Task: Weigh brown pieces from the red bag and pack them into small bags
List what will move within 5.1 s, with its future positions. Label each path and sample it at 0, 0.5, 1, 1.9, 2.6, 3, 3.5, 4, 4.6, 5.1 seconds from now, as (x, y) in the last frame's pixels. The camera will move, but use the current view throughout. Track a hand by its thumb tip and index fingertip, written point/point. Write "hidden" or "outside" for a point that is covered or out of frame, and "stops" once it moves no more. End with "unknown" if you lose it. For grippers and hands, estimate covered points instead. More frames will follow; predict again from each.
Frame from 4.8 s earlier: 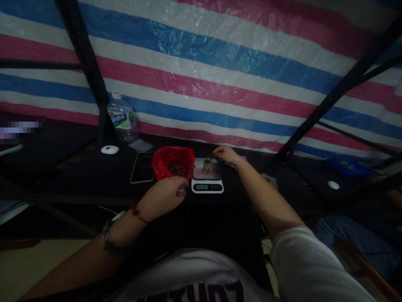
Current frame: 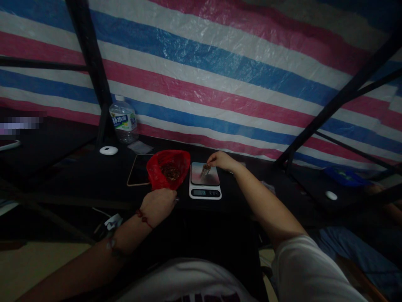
small clear zip bag: hidden (174, 176) (181, 190) (194, 218) (189, 218) (191, 205) hidden hidden (195, 193) (190, 193)
left hand: (174, 198)/(171, 203) (174, 177)/(176, 175) (189, 192)/(185, 181) (189, 227)/(192, 221) (190, 228)/(200, 203) (192, 214)/(196, 198) (198, 240)/(200, 235) (200, 227)/(204, 233) (190, 192)/(189, 187) (192, 196)/(192, 192)
right hand: (209, 166)/(206, 166) (194, 155)/(191, 156) (196, 172)/(187, 173) (205, 219)/(194, 222) (190, 223)/(190, 211) (199, 199)/(199, 196) (200, 236)/(195, 230) (209, 238)/(201, 223) (204, 186)/(200, 187) (193, 204)/(185, 193)

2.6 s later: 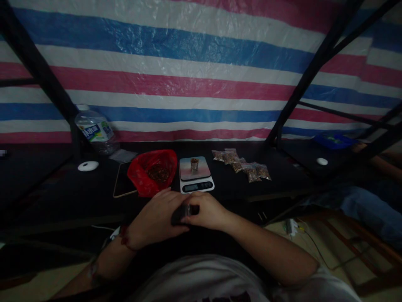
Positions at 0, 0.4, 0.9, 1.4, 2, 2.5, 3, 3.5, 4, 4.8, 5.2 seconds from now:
small clear measuring cup: (194, 166) (194, 166) (194, 166) (194, 166) (194, 166) (194, 166) (194, 166) (194, 166) (194, 166) (191, 164) (185, 180)
small clear zip bag: (182, 214) (181, 201) hidden hidden (182, 189) (178, 189) (181, 196) (183, 204) (176, 194) (173, 188) (173, 188)
left hand: (184, 223)/(190, 197) (184, 210)/(186, 193) (198, 231)/(201, 226) (197, 219)/(203, 224) (175, 189)/(176, 184) (180, 192)/(181, 187) (185, 201)/(183, 202) (187, 211)/(189, 191) (183, 198)/(181, 187) (180, 191)/(175, 181) (181, 193)/(176, 181)
right hand: (183, 218)/(182, 207) (189, 193)/(188, 190) (199, 228)/(193, 224) (206, 228)/(196, 215) (189, 180)/(188, 181) (182, 200)/(172, 191) (193, 193)/(181, 198) (187, 203)/(185, 209) (198, 168)/(196, 161) (191, 169)/(192, 160) (186, 188)/(186, 176)

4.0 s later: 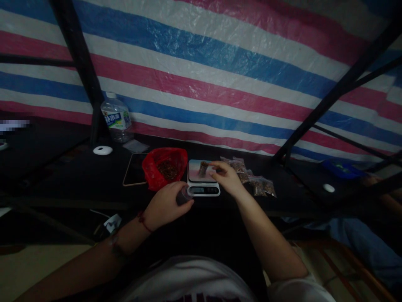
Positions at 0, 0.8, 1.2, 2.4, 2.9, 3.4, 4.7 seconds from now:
small clear measuring cup: (203, 169) (200, 168) (194, 182) (195, 182) (205, 169) hidden hidden
small clear zip bag: (184, 195) (181, 189) (182, 189) (179, 188) (173, 191) (167, 194) (146, 171)
left hand: (190, 201)/(189, 189) (188, 193)/(184, 182) (189, 195)/(185, 182) (186, 192)/(186, 180) unknown
right hand: (209, 174)/(207, 166) (200, 172)/(201, 164) (195, 191)/(196, 179) (200, 189)/(190, 175) (206, 168)/(206, 154) (167, 178)/(159, 173) (172, 173)/(165, 174)

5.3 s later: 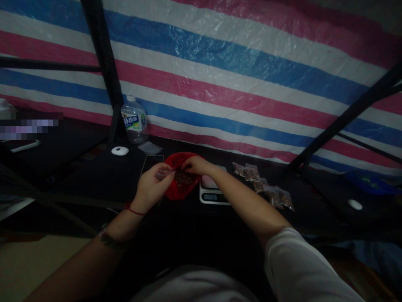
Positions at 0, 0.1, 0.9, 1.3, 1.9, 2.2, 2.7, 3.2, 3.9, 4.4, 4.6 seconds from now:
small clear zip bag: (163, 174) (163, 174) (171, 178) (171, 179) (170, 178) (172, 180) (174, 181) (171, 179) (162, 174) stops
left hand: (173, 173)/(172, 171) (174, 174)/(172, 171) (179, 179)/(178, 177) (179, 180)/(179, 177) (179, 179)/(178, 176) (181, 181)/(180, 178) (183, 182)/(181, 180) (180, 180)/(179, 177) (173, 173)/(171, 171) stops
right hand: (187, 171)/(181, 171) (188, 171)/(181, 170) (218, 164)/(211, 163) (220, 169)/(215, 169) (219, 164)/(215, 163) (224, 170)/(218, 171) (220, 179)/(220, 180) (220, 177)/(220, 177) (184, 176)/(181, 174) stops

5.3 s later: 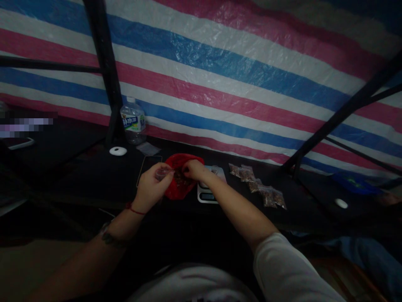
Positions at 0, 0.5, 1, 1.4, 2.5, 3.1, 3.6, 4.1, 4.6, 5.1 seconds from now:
right hand: (187, 173)/(183, 173) (218, 164)/(214, 164) (217, 168)/(213, 167) (210, 166)/(206, 166) (190, 179)/(186, 179) (197, 167)/(192, 167) (217, 168)/(212, 167) (216, 169)/(211, 167) (211, 158)/(207, 157) (197, 162)/(193, 162)

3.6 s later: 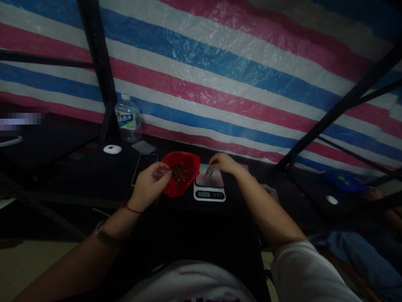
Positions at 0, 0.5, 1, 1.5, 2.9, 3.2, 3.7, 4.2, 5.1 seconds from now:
small clear zip bag: (160, 173) (160, 173) (159, 173) (161, 174) (160, 175) (160, 174) (160, 173) (160, 174) (167, 185)
left hand: (170, 172)/(169, 171) (170, 172)/(169, 170) (171, 173)/(169, 171) (172, 173)/(170, 172) (171, 174)/(170, 172) (171, 174)/(170, 172) (171, 174)/(169, 172) (171, 174)/(169, 172) (171, 188)/(174, 186)
right hand: (213, 166)/(209, 165) (212, 167)/(208, 165) (207, 157)/(203, 155) (193, 160)/(190, 160) (210, 163)/(207, 162) (211, 165)/(208, 166) (212, 166)/(209, 162) (212, 170)/(211, 164) (180, 172)/(172, 171)

